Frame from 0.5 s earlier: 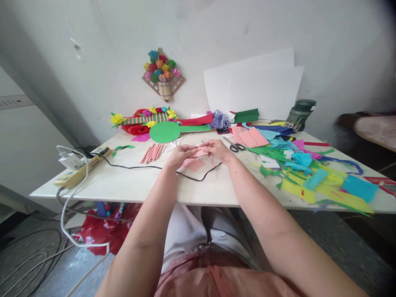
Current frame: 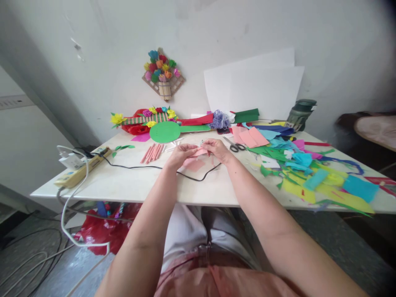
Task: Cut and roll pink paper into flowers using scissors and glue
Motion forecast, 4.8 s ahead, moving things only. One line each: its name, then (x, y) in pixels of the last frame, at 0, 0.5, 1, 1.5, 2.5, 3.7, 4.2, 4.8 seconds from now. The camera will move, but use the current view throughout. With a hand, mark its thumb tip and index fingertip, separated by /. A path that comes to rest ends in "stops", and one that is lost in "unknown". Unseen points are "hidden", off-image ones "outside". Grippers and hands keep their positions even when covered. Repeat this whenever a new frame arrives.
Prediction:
pink paper roll: (199, 152) (199, 151) (199, 151) (199, 151) (199, 151) (189, 145) stops
left hand: (197, 151)/(197, 148) (198, 152)/(198, 149) (197, 152)/(198, 150) (198, 153)/(199, 149) (198, 154)/(199, 145) (191, 145)/(190, 146) (189, 144)/(187, 146) (189, 145)/(187, 146)
right hand: (201, 147)/(203, 148) (199, 149)/(203, 149) (198, 150)/(201, 149) (199, 150)/(202, 149) (199, 149)/(201, 150) (208, 143)/(208, 147) (214, 150)/(212, 146) (212, 161)/(209, 149)

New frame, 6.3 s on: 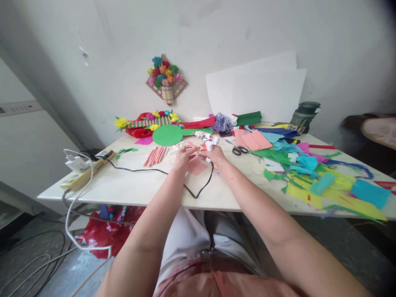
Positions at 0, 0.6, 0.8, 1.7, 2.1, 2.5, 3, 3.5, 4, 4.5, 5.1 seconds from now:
white hot glue gun: (209, 142) (207, 141) (207, 142) (210, 141) (210, 141) (214, 139) (222, 136) (220, 139) (217, 142) stops
left hand: (196, 148)/(192, 149) (191, 145)/(190, 147) (189, 144)/(190, 145) (196, 149)/(194, 144) stops
right hand: (197, 151)/(201, 146) (195, 151)/(199, 148) (195, 152)/(199, 147) (198, 151)/(201, 145) (199, 148)/(201, 146) (203, 145)/(207, 147) (212, 141)/(212, 142) (210, 145)/(215, 149) (208, 149)/(212, 154) stops

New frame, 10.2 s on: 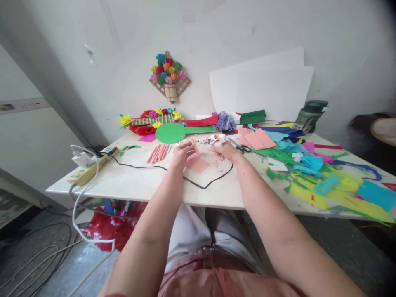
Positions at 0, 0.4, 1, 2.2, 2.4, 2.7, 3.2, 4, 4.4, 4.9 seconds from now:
pink paper roll: (195, 147) (192, 144) (189, 142) (187, 142) (187, 142) (187, 142) (187, 142) (189, 141) (192, 143) (192, 144)
white hot glue gun: (217, 142) (217, 143) (216, 143) (216, 144) (216, 144) (215, 145) (217, 143) (211, 148) stops
left hand: (195, 146)/(194, 142) (192, 144)/(191, 140) (189, 143)/(188, 139) (186, 142)/(185, 139) (187, 142)/(185, 139) (186, 142)/(184, 139) (186, 143)/(185, 139) (188, 143)/(187, 138) stops
right hand: (207, 149)/(215, 151) (207, 151)/(216, 153) (207, 153)/(216, 154) (208, 153)/(217, 154) (208, 153)/(216, 154) (208, 154)/(215, 154) (209, 151)/(216, 153) (214, 151)/(215, 149) (217, 148)/(217, 147) (219, 149)/(219, 143)

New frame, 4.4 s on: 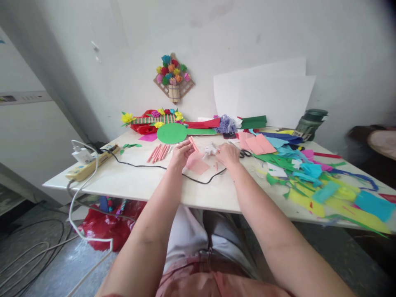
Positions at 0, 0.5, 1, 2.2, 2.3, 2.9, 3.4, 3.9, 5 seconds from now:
white hot glue gun: (211, 151) (212, 151) (212, 152) (214, 141) (213, 141) (210, 143) (209, 144) (209, 144) (213, 140)
left hand: (192, 145)/(192, 140) (192, 145)/(191, 141) (192, 146)/(192, 141) (191, 144)/(188, 139) (191, 144)/(187, 139) (192, 145)/(185, 142) stops
right hand: (218, 151)/(218, 150) (220, 152)/(220, 145) (220, 156)/(216, 152) (205, 147)/(209, 149) (203, 147)/(208, 150) (202, 149)/(206, 153) (200, 150)/(205, 153) (200, 150)/(204, 153) (205, 144)/(208, 149)

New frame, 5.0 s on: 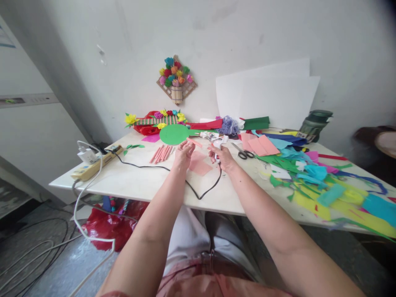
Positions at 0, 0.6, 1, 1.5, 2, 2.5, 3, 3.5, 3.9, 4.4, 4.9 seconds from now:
white hot glue gun: (216, 141) (212, 149) (212, 149) (212, 150) (212, 151) (213, 151) (214, 151) (214, 151) (216, 149) (215, 150) (214, 152)

